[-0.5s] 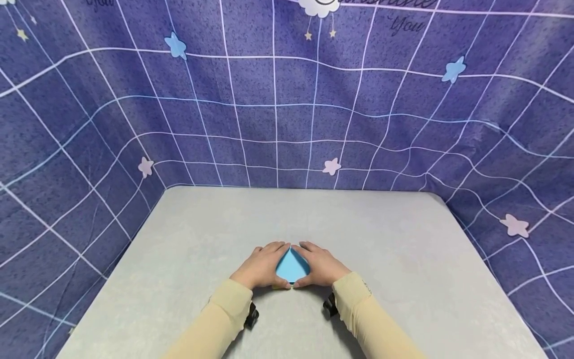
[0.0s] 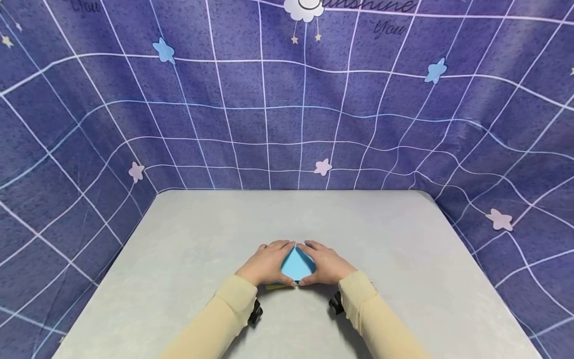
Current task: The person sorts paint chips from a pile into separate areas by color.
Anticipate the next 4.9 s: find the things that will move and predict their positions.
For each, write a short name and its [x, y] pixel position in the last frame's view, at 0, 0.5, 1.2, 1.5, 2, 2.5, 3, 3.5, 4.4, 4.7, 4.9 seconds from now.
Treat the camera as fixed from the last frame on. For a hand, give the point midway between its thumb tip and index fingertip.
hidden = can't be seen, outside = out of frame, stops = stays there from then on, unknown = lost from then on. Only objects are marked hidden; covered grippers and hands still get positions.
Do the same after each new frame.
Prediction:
blue paint chip: [298, 264] [337, 265] [363, 269] [362, 270] [354, 266] stops
left hand: [290, 262] [325, 262] [348, 267] [348, 269] [319, 257] [282, 259] [274, 264] stops
right hand: [292, 263] [328, 263] [352, 267] [351, 269] [331, 260] [295, 259] [288, 266] [284, 270] [284, 267] stops

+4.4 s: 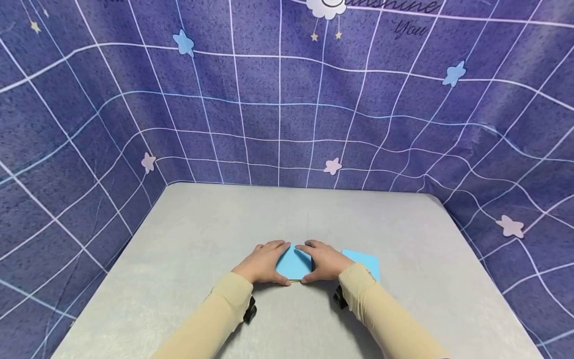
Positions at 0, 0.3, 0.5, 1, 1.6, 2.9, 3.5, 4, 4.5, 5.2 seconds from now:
blue paint chip: [294, 263] [296, 262] [297, 262] [306, 262] [330, 264] [367, 270] [361, 269] stops
yellow paint chip: hidden hidden hidden hidden [308, 263] [308, 263] [308, 263] [308, 263] [292, 265] [292, 265]
left hand: [285, 262] [286, 260] [286, 260] [295, 260] [314, 260] [347, 267] [316, 258] [287, 258] [280, 261] [281, 263]
right hand: [292, 263] [294, 261] [295, 261] [303, 261] [324, 261] [357, 268] [334, 260] [297, 258] [291, 264] [290, 264]

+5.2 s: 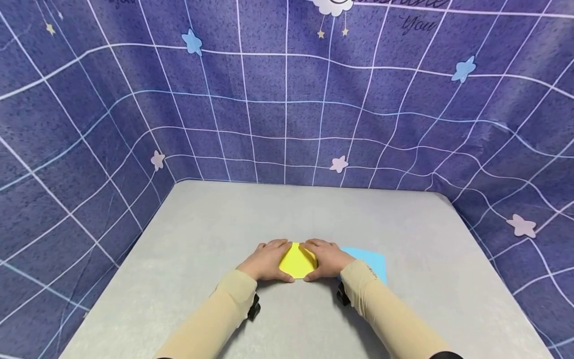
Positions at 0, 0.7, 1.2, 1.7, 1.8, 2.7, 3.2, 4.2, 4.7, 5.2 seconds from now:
yellow paint chip: [297, 260] [298, 259] [298, 260] [294, 262] [292, 263] [276, 265] [269, 265] [249, 267] stops
left hand: [287, 260] [288, 258] [289, 258] [287, 259] [286, 259] [272, 261] [265, 262] [244, 265] [235, 269] [249, 262]
right hand: [296, 261] [297, 259] [297, 259] [295, 260] [295, 260] [280, 261] [273, 262] [251, 266] [242, 269] [257, 262]

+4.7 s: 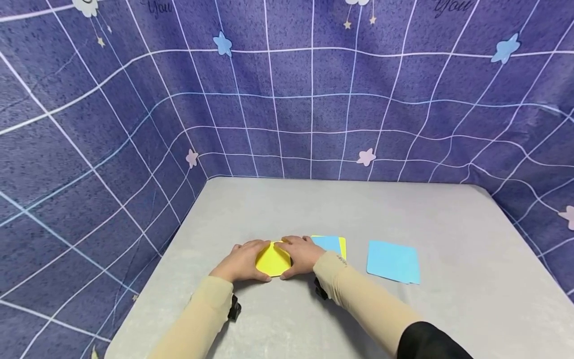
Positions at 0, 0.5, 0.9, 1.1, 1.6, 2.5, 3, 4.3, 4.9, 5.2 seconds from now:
blue paint chip: [326, 246] [326, 246] [326, 246] [326, 246] [335, 253] [336, 253] [337, 252] [377, 256] [404, 264] [414, 265]
left hand: [264, 261] [278, 254] [303, 249] [313, 249] [317, 253] [318, 253] [319, 250] [347, 252] [367, 257] [373, 258]
right hand: [271, 261] [286, 254] [314, 249] [323, 249] [327, 255] [325, 252] [324, 251] [354, 254] [374, 259] [380, 260]

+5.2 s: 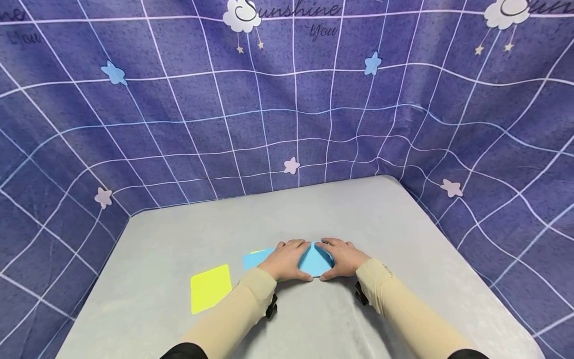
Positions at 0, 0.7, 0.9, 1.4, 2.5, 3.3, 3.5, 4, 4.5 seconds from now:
blue paint chip: [255, 262] [255, 262] [255, 262] [255, 262] [248, 267] [248, 267] [249, 266] [257, 265] [271, 264]
left hand: [306, 260] [305, 259] [288, 258] [251, 264] [252, 268] [252, 267] [253, 266] [260, 264] [269, 263]
right hand: [312, 260] [315, 262] [306, 261] [267, 264] [256, 268] [254, 266] [255, 265] [261, 264] unknown

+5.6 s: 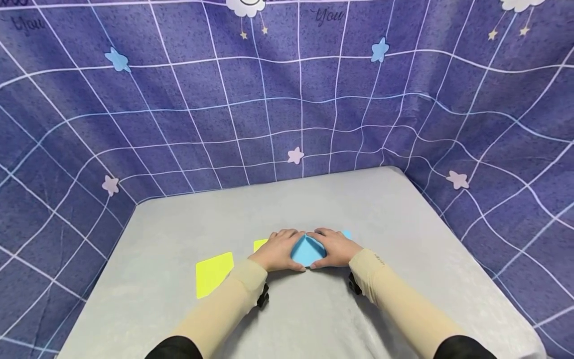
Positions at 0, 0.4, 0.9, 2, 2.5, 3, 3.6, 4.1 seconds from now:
blue paint chip: [308, 251] [319, 253] [321, 248] stops
yellow paint chip: [261, 246] [261, 246] [261, 246] [269, 256] [269, 258] [269, 257] [262, 256] [241, 263]
left hand: [300, 250] [310, 250] [301, 248] [262, 257] [263, 257] [263, 256] [258, 255] [238, 262]
right hand: [302, 250] [313, 249] [316, 249] [268, 257] [268, 257] [268, 257] [260, 256] [241, 263]

